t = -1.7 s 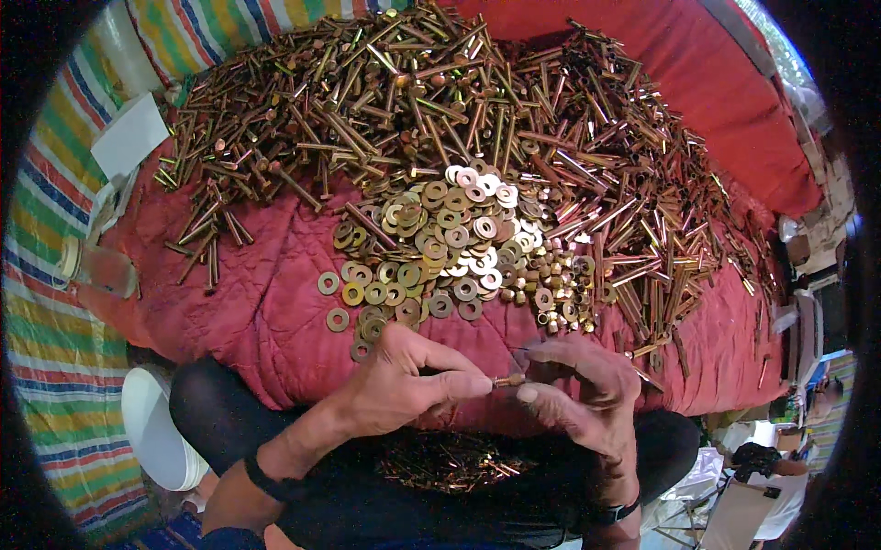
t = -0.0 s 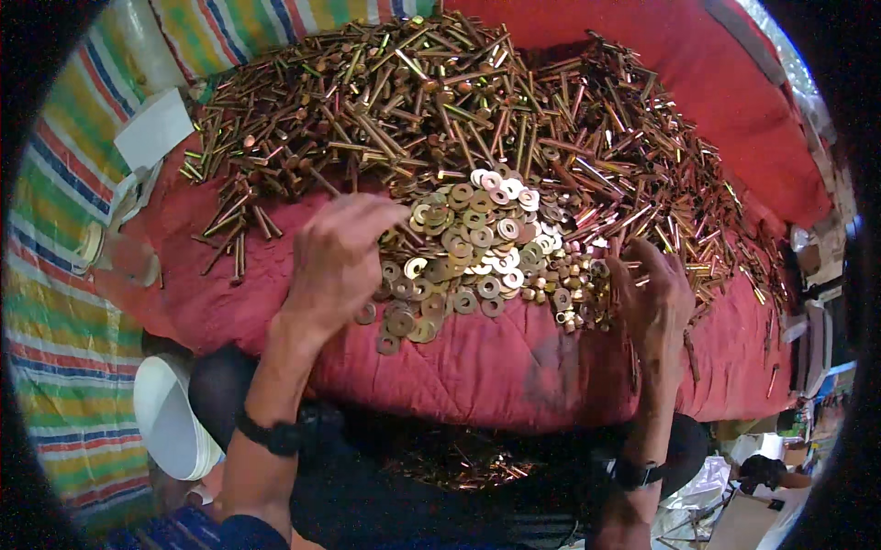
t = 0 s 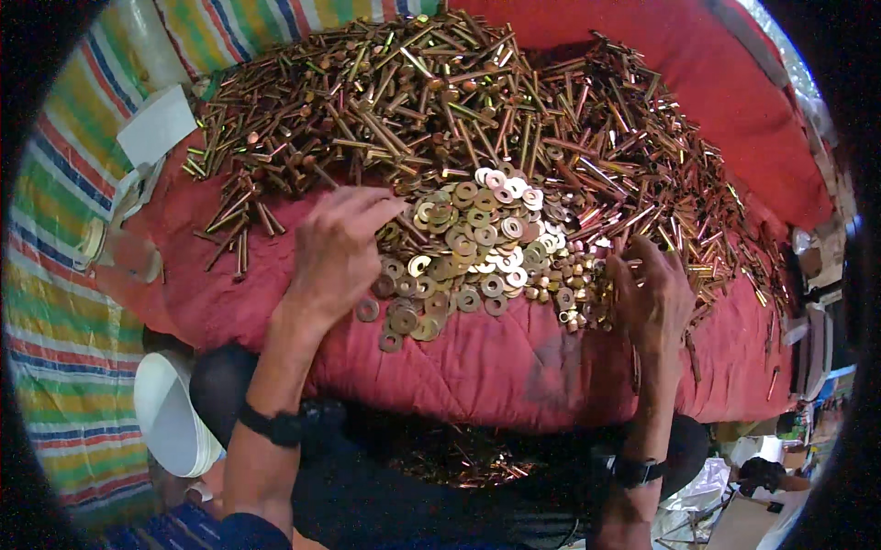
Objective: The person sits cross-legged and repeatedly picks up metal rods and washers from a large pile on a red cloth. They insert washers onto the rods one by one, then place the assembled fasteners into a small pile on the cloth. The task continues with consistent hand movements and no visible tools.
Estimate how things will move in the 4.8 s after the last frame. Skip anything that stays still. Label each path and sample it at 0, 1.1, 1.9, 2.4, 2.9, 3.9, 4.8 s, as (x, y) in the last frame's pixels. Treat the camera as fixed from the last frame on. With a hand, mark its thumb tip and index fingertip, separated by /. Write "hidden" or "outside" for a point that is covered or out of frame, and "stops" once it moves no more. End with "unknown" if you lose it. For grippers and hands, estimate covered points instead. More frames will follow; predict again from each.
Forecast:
brass anchor bolt: (407, 228) (395, 242) (465, 289) (470, 294) (483, 318) (500, 362) (508, 343)
brass sleeve tube: hidden hidden hidden hidden (563, 323) (525, 361) hidden
flat brass washer: hidden hidden hidden (516, 280) (516, 303) (499, 361) hidden
left hand: (372, 225)/(406, 207) (400, 235)/(394, 226) (452, 300)/(463, 293) (457, 308)/(470, 300) (472, 332)/(480, 317) (483, 356)/(492, 359) (501, 348)/(506, 342)
right hand: (618, 261)/(636, 247) (573, 299)/(576, 280) (513, 312)/(525, 302) (526, 300)/(528, 277) (529, 323)/(528, 311) (529, 383)/(523, 340) (562, 337)/(563, 317)

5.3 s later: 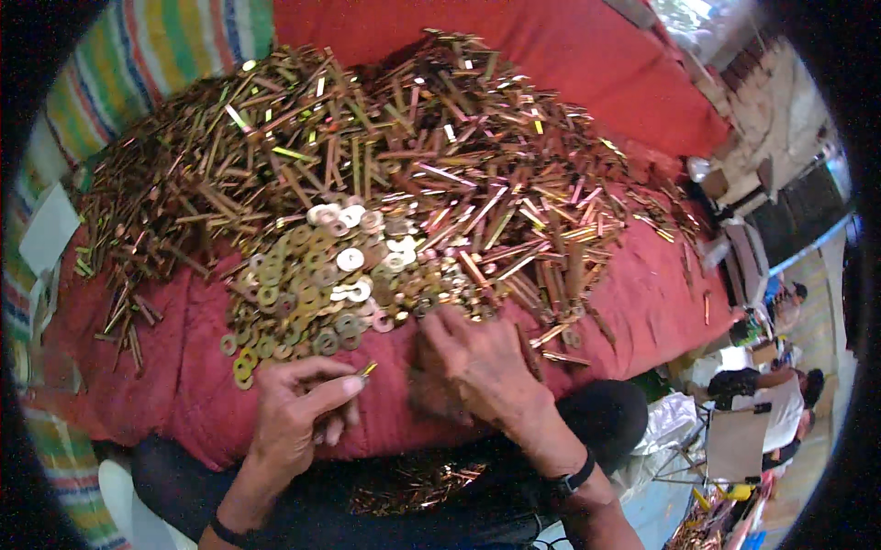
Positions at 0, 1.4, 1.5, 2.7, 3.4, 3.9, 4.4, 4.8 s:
brass anchor bolt: (365, 373) (396, 406) (396, 405) (405, 400) (404, 402) (404, 402) (401, 398) (372, 479)
left hand: (354, 378)/(360, 379) (375, 407)/(383, 421) (376, 406)/(384, 418) (389, 405)/(393, 411) (387, 406)/(396, 403) (387, 404)/(396, 409) (385, 401)/(392, 413) (276, 340)/(300, 320)
right hand: (439, 348)/(434, 323) (416, 419)/(410, 388) (417, 418)/(411, 387) (421, 401)/(423, 381) (417, 413)/(424, 383) (420, 410)/(421, 380) (409, 407)/(417, 388) (486, 275)/(499, 253)

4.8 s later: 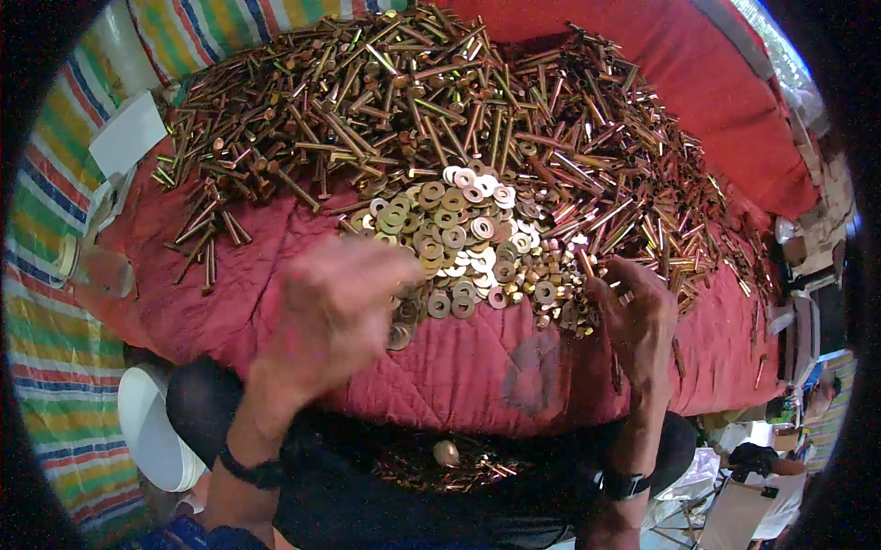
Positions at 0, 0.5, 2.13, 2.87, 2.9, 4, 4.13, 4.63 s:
brass anchor bolt: (352, 231) (367, 252) (457, 338) hidden hidden (480, 344) (480, 345) (484, 373)
brass sleeve tube: (586, 265) (578, 263) (515, 348) hidden hidden hidden hidden hidden
brass hex nut: hidden hidden hidden hidden hidden hidden (540, 310) (505, 372)
left hand: (386, 290)/(418, 276) (331, 248)/(357, 229) (453, 351)/(456, 338) (449, 315)/(488, 355) (447, 310)/(492, 351) (470, 352)/(472, 351) (471, 353)/(475, 354) (466, 372)/(470, 380)
right hand: (599, 278)/(614, 260) (587, 283)/(589, 254) (499, 364)/(503, 325) (460, 426)/(440, 384) (447, 428)/(426, 392) (546, 334)/(550, 313) (544, 331)/(549, 306) (510, 390)/(510, 359)

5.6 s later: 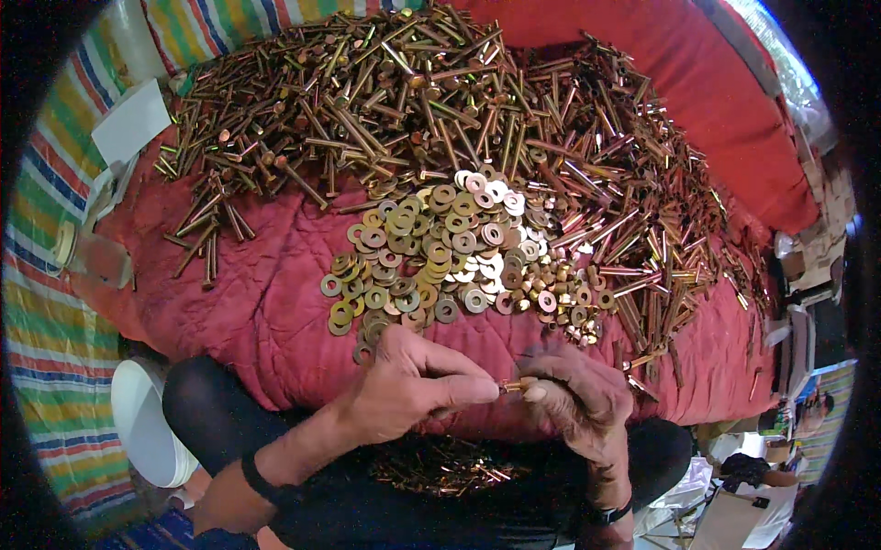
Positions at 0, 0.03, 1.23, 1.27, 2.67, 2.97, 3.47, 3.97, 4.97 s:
brass anchor bolt: (508, 388) (508, 388) (505, 379) (505, 380) (504, 382) (503, 379) (503, 372) (466, 410) hidden
brass hex nut: (527, 385) (529, 384) (530, 378) (530, 378) (527, 379) (525, 378) (522, 369) (494, 424) hidden
left hand: (482, 392)/(482, 394) (485, 392)/(485, 391) (494, 389)/(493, 376) (495, 391)/(492, 376) (492, 393)/(492, 381) (489, 390)/(490, 381) (488, 379)/(488, 375) (458, 371)/(447, 367) (278, 210)/(275, 174)
right hand: (520, 397)/(528, 373) (520, 395)/(529, 374) (522, 388)/(527, 365) (524, 386)/(527, 366) (516, 399)/(532, 366) (517, 394)/(530, 362) (509, 389)/(524, 359) (586, 393)/(616, 382) (597, 353)/(565, 340)

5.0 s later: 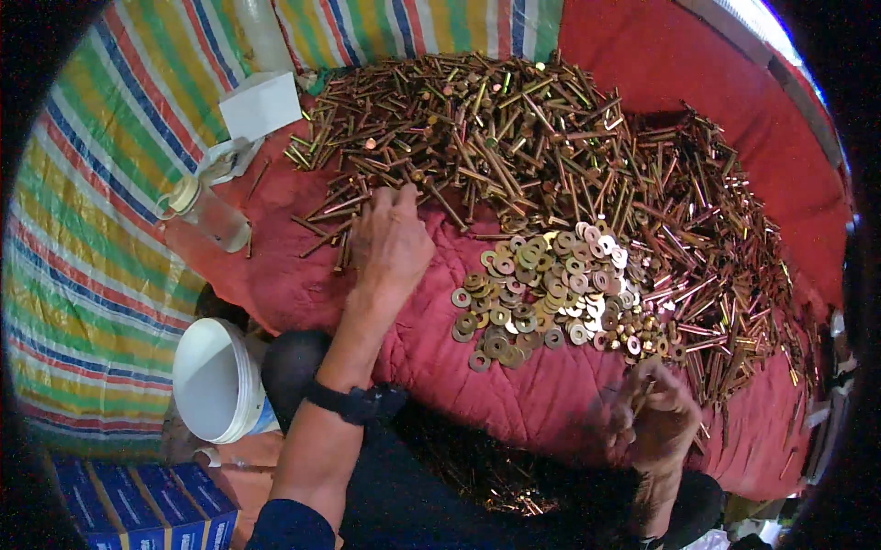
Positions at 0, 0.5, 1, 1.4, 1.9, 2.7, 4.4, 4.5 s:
brass anchor bolt: hidden hidden (439, 234) (565, 346) (559, 386) (564, 397) (594, 380) (594, 376)
brass sleeve tube: (640, 400) (595, 358) (614, 367) (628, 374) (586, 399) (596, 400) hidden hidden
flat brass washer: hidden hidden hidden (592, 349) (567, 384) (552, 394) hidden hidden
left hand: (414, 222)/(416, 190) (435, 251)/(434, 248) (434, 246)/(428, 234) (547, 347)/(544, 342) (553, 387)/(559, 381) (546, 383)/(541, 386) (586, 389)/(594, 371) (587, 389)/(592, 368)
right hand: (665, 393)/(642, 380) (570, 362)/(583, 341) (564, 344)/(586, 335) (602, 373)/(597, 375) (576, 408)/(590, 389) (584, 422)/(586, 383) (663, 389)/(673, 376) (660, 395)/(669, 381)

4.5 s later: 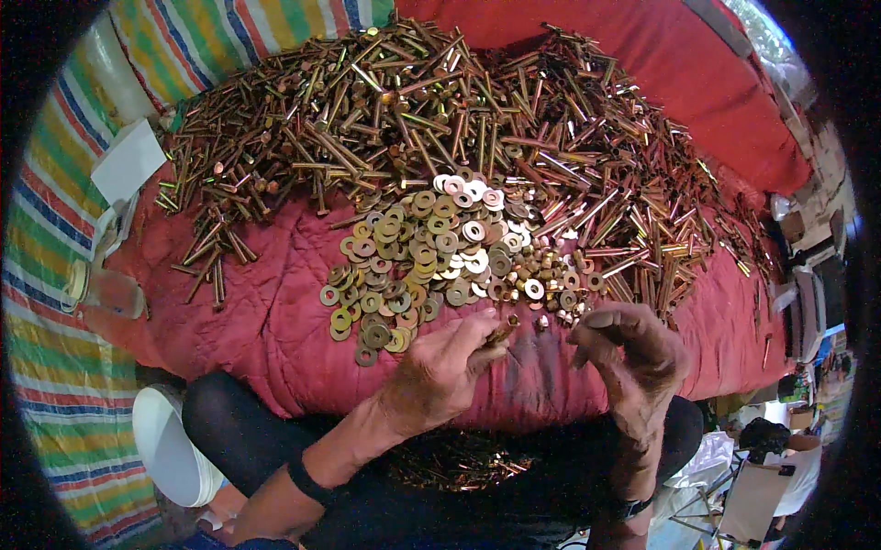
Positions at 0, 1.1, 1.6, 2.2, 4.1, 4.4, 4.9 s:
brass anchor bolt: (500, 334) (508, 339) (511, 358) (496, 346) (497, 374) stops
brass hex nut: (513, 322) (516, 336) (521, 360) (501, 342) (518, 368) stops
left hand: (496, 350)/(494, 326) (484, 353)/(501, 329) (475, 359)/(493, 351) (493, 354)/(505, 334) (489, 385)/(486, 371) (482, 379)/(483, 367) (483, 386)/(485, 375)
right hand: (579, 338)/(585, 320) (492, 354)/(508, 333) (492, 364)/(502, 348) (492, 375)/(500, 345) (558, 344)/(540, 378) (516, 387)/(526, 349) (519, 387)/(523, 356)

